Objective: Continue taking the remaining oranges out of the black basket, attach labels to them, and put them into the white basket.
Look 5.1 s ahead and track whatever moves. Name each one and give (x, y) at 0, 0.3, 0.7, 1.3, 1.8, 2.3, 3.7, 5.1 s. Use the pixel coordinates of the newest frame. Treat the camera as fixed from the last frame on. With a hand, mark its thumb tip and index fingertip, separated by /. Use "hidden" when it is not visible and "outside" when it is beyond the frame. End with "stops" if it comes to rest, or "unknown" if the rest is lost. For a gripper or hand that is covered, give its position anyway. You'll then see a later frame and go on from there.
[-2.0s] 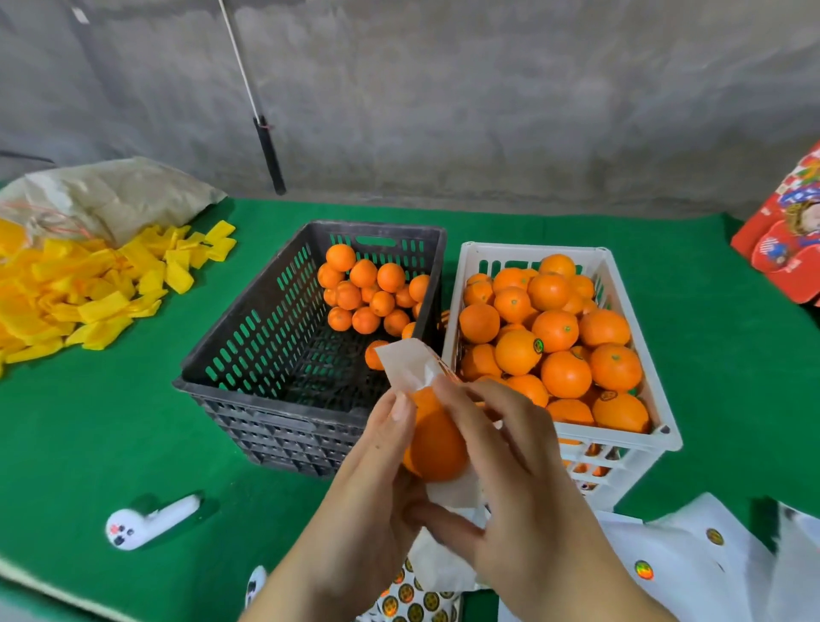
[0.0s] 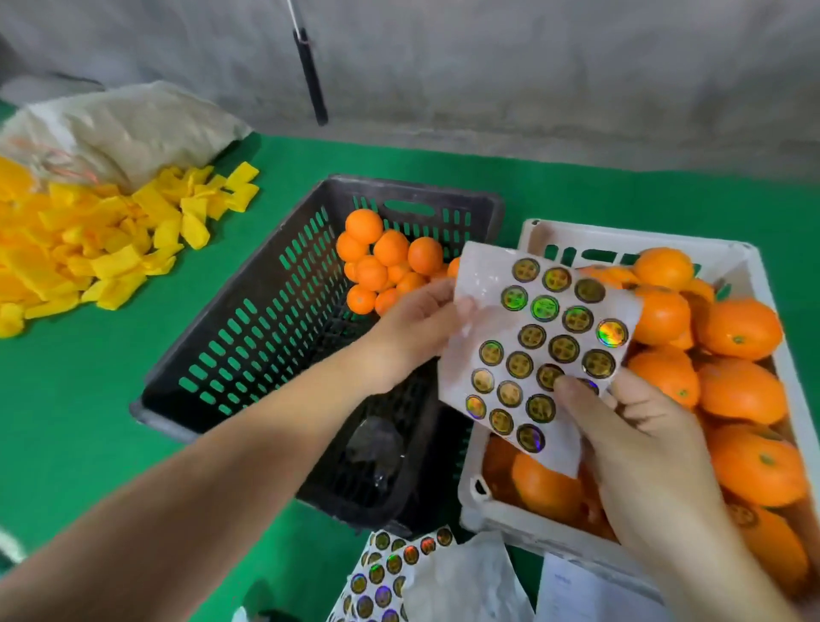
sheet of round holographic stickers: (536, 353) (561, 370) (585, 388) outside outside hidden outside hidden
orange: hidden (408, 358) (410, 302) (387, 609) outside outside (775, 588) (730, 397)
left hand: (472, 293)/(490, 289) (403, 374)/(416, 332) (434, 304)/(431, 307) outside/(451, 530) unknown
right hand: (560, 364)/(552, 324) (595, 407)/(593, 365) (647, 445)/(616, 402) outside outside unknown

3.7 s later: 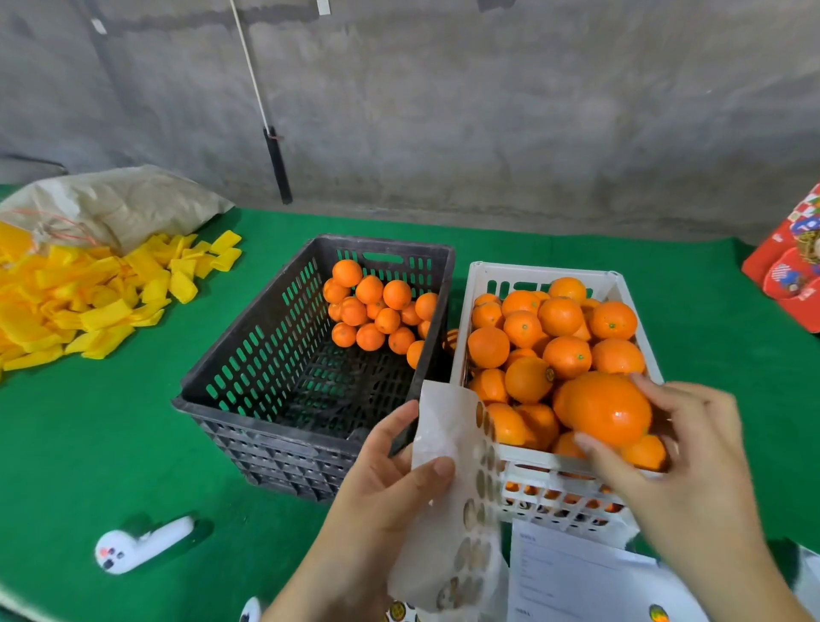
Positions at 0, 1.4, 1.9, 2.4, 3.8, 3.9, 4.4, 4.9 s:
sheet of round holographic stickers: (451, 500) hidden hidden hidden (537, 511) (544, 517) (537, 523) (523, 525)
orange: (607, 408) (607, 360) stops
orange: (397, 294) (397, 294) hidden hidden (488, 574) (483, 573) (481, 579) (425, 549)

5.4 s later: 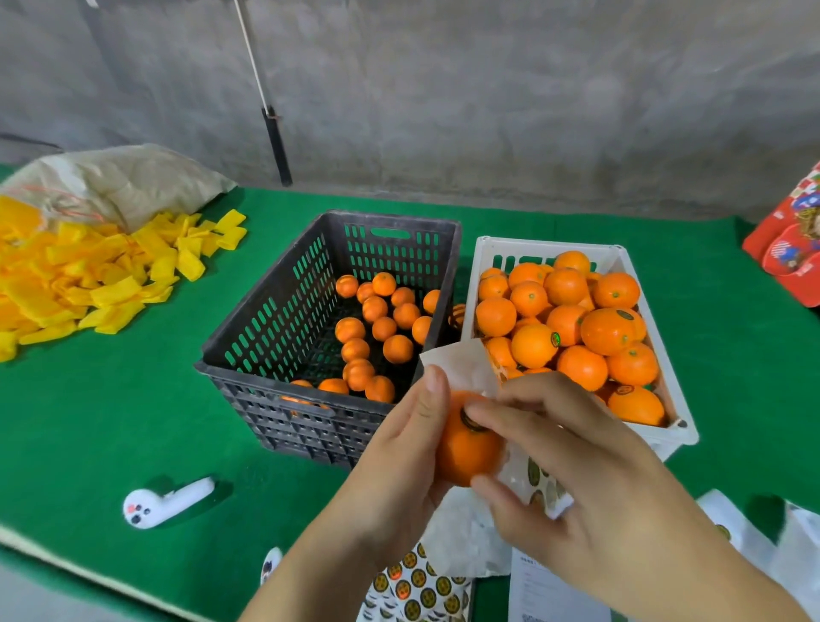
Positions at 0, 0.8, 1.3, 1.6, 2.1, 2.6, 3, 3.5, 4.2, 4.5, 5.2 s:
sheet of round holographic stickers: (506, 449) (454, 385) (447, 338) (447, 310) (476, 308) (491, 320) (492, 383) (500, 471) (515, 473) (525, 460) (489, 475)
orange: (469, 439) (566, 295) (502, 255) (508, 263) stops
orange: (379, 389) (379, 389) (379, 389) (381, 388) (383, 386) (377, 279) (434, 340) (477, 409) (468, 419) (470, 408) (519, 374)
round holographic sticker: hidden hidden hidden hidden hidden hidden hidden hidden hidden (595, 331) (543, 357)
left hand: (445, 373)/(489, 390) (439, 384)/(442, 383) (436, 355)/(438, 352) (426, 326)/(432, 322) (366, 409)/(383, 372) (381, 277)/(376, 286) (493, 360)/(434, 390) (515, 421)/(483, 368) (505, 436)/(481, 368) (505, 432)/(473, 378) (466, 371)/(475, 401)
right hand: (484, 464)/(475, 409) (543, 325)/(566, 260) (499, 269)/(501, 272) (473, 245)/(451, 267) (495, 305)/(488, 283) (516, 319)/(508, 292) (498, 368)/(512, 299) (549, 365)/(516, 354) (554, 375)/(539, 358) (607, 345)/(587, 339) (475, 427)/(489, 375)

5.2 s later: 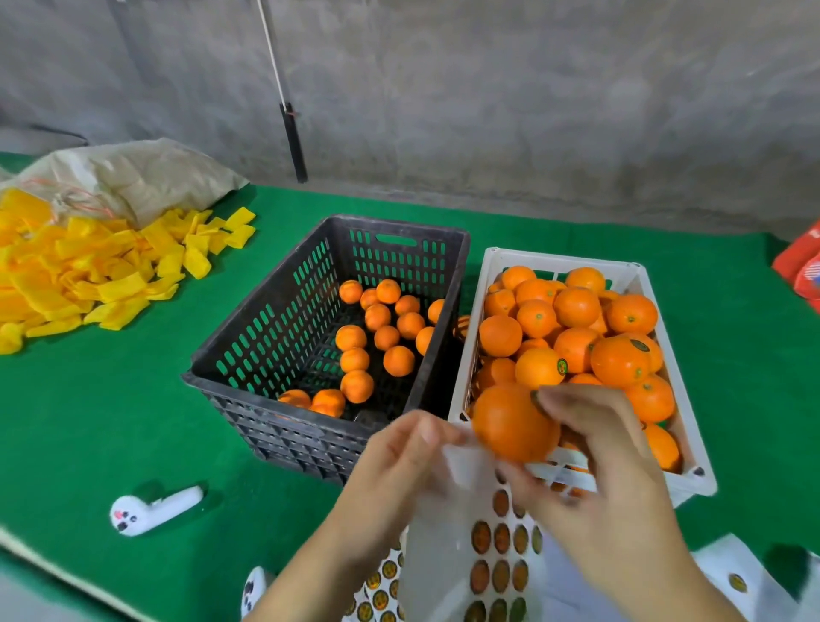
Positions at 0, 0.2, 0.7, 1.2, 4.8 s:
sheet of round holographic stickers: (474, 539) (434, 484) (468, 469) (509, 394) hidden
orange: (515, 421) (497, 359) (490, 372) stops
round holographic sticker: (543, 401) (522, 387) (488, 363) stops
left hand: (453, 421)/(466, 444) (449, 429)/(443, 440) (440, 384)/(446, 373) (357, 405)/(381, 378) unknown
right hand: (463, 480)/(484, 415) (493, 393)/(497, 350) (479, 440)/(474, 400) (538, 393)/(538, 354) unknown

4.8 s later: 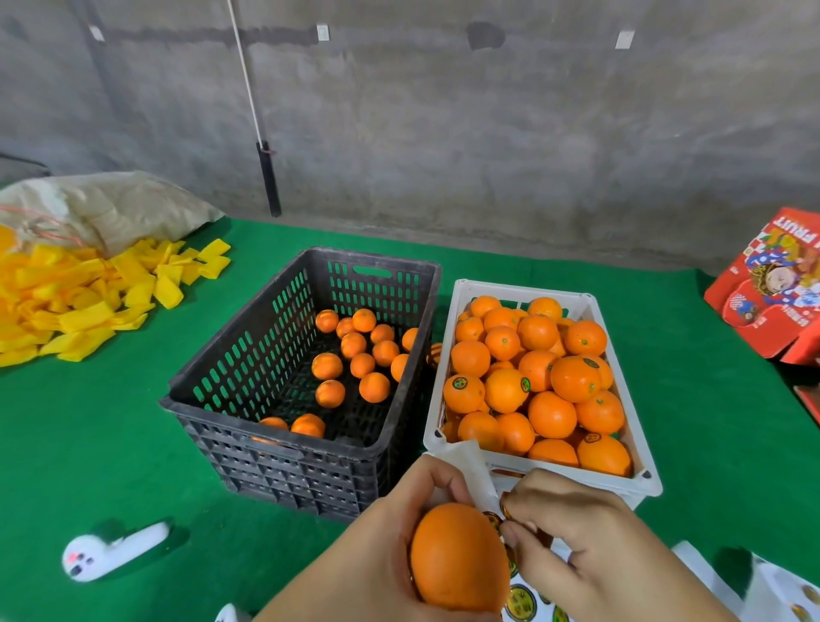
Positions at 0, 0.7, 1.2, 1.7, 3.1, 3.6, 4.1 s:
sheet of round holographic stickers: hidden (521, 547) (521, 550) (535, 508) (475, 418) (487, 424) (498, 429)
orange: hidden (462, 553) (459, 523) (490, 481) (533, 329) stops
orange: (272, 427) (272, 427) (272, 427) (272, 427) (272, 427) (297, 401) (319, 377)

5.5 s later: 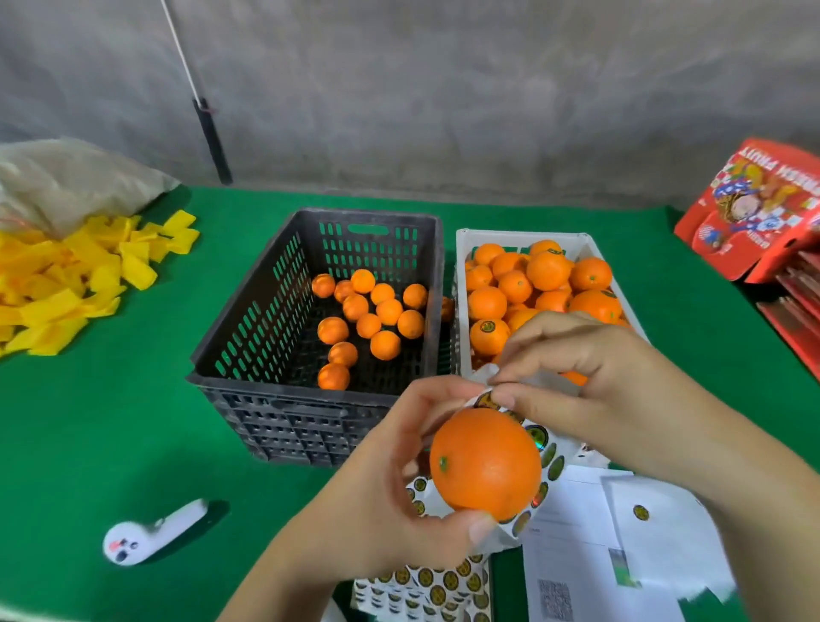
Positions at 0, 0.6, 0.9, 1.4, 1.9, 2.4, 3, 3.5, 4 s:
sheet of round holographic stickers: (538, 462) (533, 427) (506, 445) (509, 380) (474, 335) (471, 342) (479, 333) (478, 339) (470, 413)
orange: (484, 463) (471, 398) (503, 390) (611, 360) (567, 338) stops
orange: (333, 377) (333, 377) (333, 377) (333, 377) (332, 378) (331, 379) (359, 343) (385, 360) (415, 380)
left hand: (485, 500)/(469, 381) (473, 417)/(456, 334) (489, 427)/(477, 348) (445, 381)/(455, 365) (409, 305)/(420, 304) (325, 382)/(352, 369) (357, 321)/(401, 326) (407, 363)/(414, 342) (448, 388)/(440, 366)
right hand: (500, 395)/(490, 395) (491, 445)/(486, 359) (499, 446)/(526, 348) (583, 383)/(601, 354) (509, 343)/(493, 353) (503, 355)/(491, 335) (509, 351)/(493, 338) (493, 365)/(557, 315) (472, 389)/(463, 399)

